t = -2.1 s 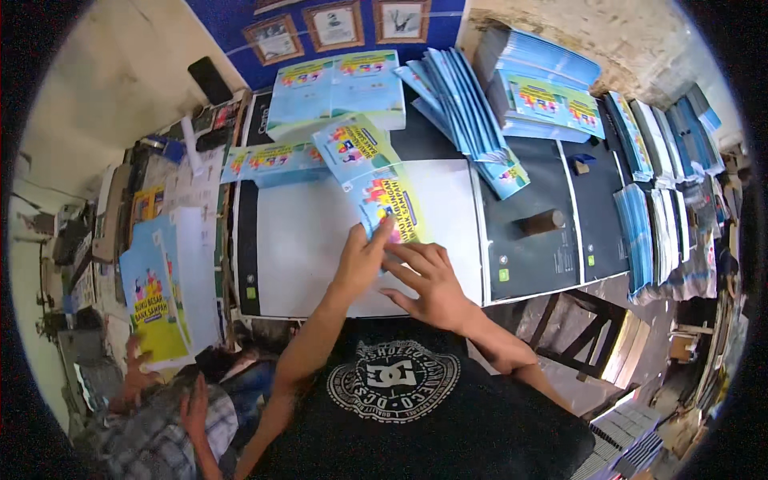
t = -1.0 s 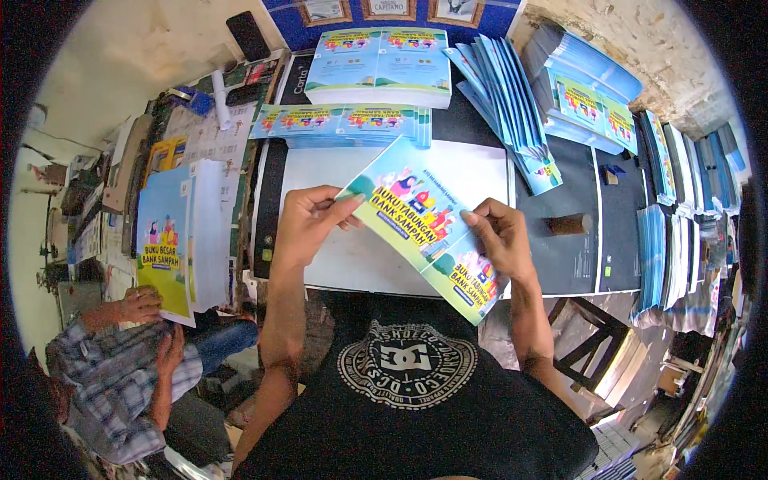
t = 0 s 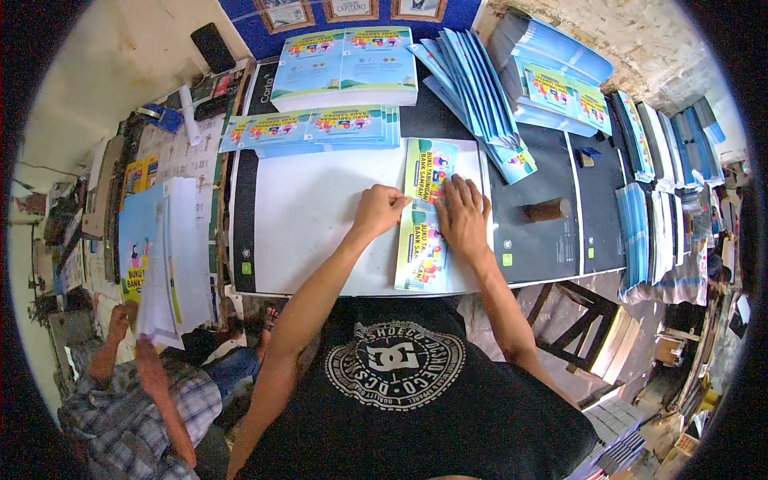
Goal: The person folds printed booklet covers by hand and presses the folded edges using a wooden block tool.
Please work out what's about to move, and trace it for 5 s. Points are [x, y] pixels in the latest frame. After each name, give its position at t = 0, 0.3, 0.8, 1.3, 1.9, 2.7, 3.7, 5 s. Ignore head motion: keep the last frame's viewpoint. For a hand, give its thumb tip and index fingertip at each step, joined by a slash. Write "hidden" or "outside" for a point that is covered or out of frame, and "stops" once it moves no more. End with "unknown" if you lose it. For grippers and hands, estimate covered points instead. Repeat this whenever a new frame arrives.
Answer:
brown wooden block: [547, 211] [547, 211] [547, 211] [547, 211] [547, 211] [547, 211] [547, 211] [456, 156]
left hand: [408, 200]/[402, 204] [407, 191]/[402, 193] [407, 186]/[399, 191] [416, 206]/[415, 176] [417, 206]/[414, 174] [432, 163]/[435, 146] [441, 178]/[437, 144] [449, 210]/[426, 137]
right hand: [439, 203]/[449, 180] [430, 179]/[443, 153] [432, 179]/[441, 155] [434, 178]/[443, 154] [433, 181]/[442, 155] [431, 178]/[444, 151] [448, 284]/[439, 260] [452, 167]/[454, 141]

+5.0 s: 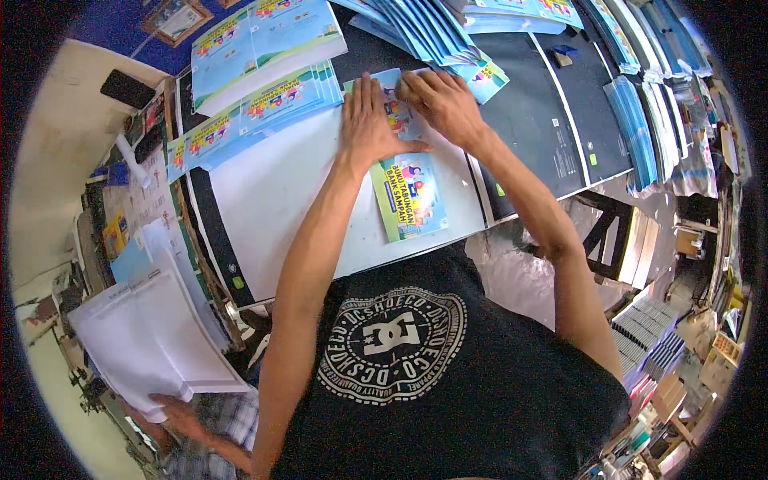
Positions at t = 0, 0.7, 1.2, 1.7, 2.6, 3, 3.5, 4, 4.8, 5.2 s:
folded blue and green booklet cover: [397, 154] [396, 154] hidden hidden [399, 146] [399, 158] [401, 165] [402, 164] [259, 164] [241, 201]
brown wooden block: [414, 90] [435, 157] [474, 197] [461, 188] [508, 196] [464, 143] [426, 132] [519, 172] [511, 140] [508, 140]
left hand: [425, 150]/[375, 80] [385, 119]/[369, 87] unknown
right hand: [413, 104]/[406, 75] [426, 171]/[422, 149] [458, 224]/[451, 202] [480, 171]/[448, 187] [548, 182]/[520, 180] [454, 158]/[468, 126] [419, 144]/[410, 121] [510, 187]/[516, 164] [489, 141]/[514, 118] [489, 140]/[508, 120]

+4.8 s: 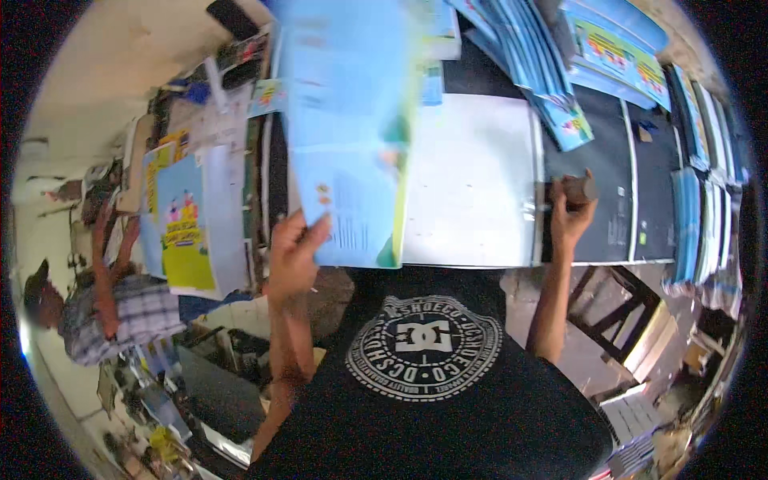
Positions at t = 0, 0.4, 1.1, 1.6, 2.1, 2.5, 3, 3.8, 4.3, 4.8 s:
folded blue and green booklet cover: [348, 132] [321, 159] [435, 197] [445, 187] [445, 189] [441, 178] [285, 89] [324, 93] stops
brown wooden block: [576, 190] [574, 190] [592, 200] [432, 218] [547, 176] [573, 194] [567, 190] [603, 194] [609, 184] [609, 184]
left hand: [327, 226]/[337, 204] [301, 194]/[313, 174] [406, 189]/[390, 146] [406, 221]/[385, 188] [417, 226]/[398, 186] [426, 218]/[439, 185] [273, 110]/[288, 100] [347, 136]/[356, 142] [398, 159]/[397, 160] [407, 160]/[405, 161]
right hand: [556, 185]/[584, 171] [557, 184]/[578, 170] [605, 195]/[599, 188] [438, 231]/[442, 196] [535, 182]/[549, 166] [583, 190]/[581, 181] [575, 184]/[578, 176] [612, 184]/[630, 182] [628, 164]/[633, 158] [586, 57]/[607, 57]

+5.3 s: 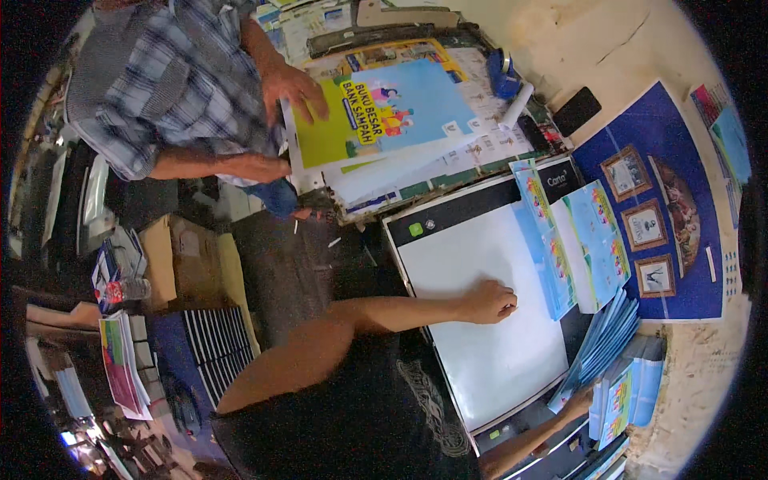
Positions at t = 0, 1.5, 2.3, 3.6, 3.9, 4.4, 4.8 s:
left hand: [512, 310]/[507, 309] [556, 336]/[548, 327] stops
right hand: [592, 380]/[585, 390] [587, 376]/[586, 379] stops

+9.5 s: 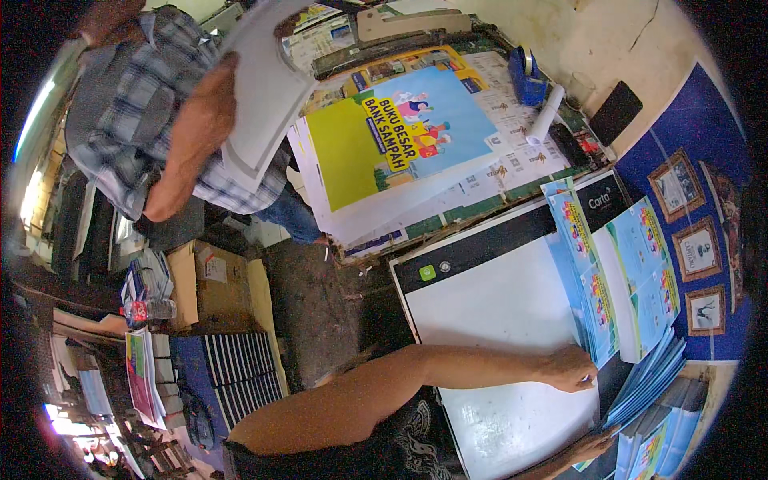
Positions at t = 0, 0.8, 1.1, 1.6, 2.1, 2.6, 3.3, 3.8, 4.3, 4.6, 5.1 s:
folded blue and green booklet cover: hidden [635, 406] [607, 341] [564, 404] [612, 384] [611, 363] [588, 402] [591, 395] [581, 381] [567, 398] [580, 399]
left hand: [587, 387]/[580, 379] [614, 368]/[605, 384] [600, 352]/[597, 348] [552, 395]/[555, 389] [605, 340]/[614, 335] [613, 357]/[621, 336] [592, 387]/[579, 390] [588, 371]/[578, 375] [592, 340]/[592, 354] [579, 364]/[572, 370] [574, 386]/[576, 385]
right hand: [614, 426]/[616, 428] [590, 425]/[604, 419] [546, 402]/[570, 387] [610, 429]/[623, 423] [611, 450]/[614, 447] [602, 442]/[618, 439] [597, 419]/[612, 414] [602, 408]/[614, 400] [577, 416]/[584, 413] [553, 427]/[551, 424] [598, 416]/[587, 410]

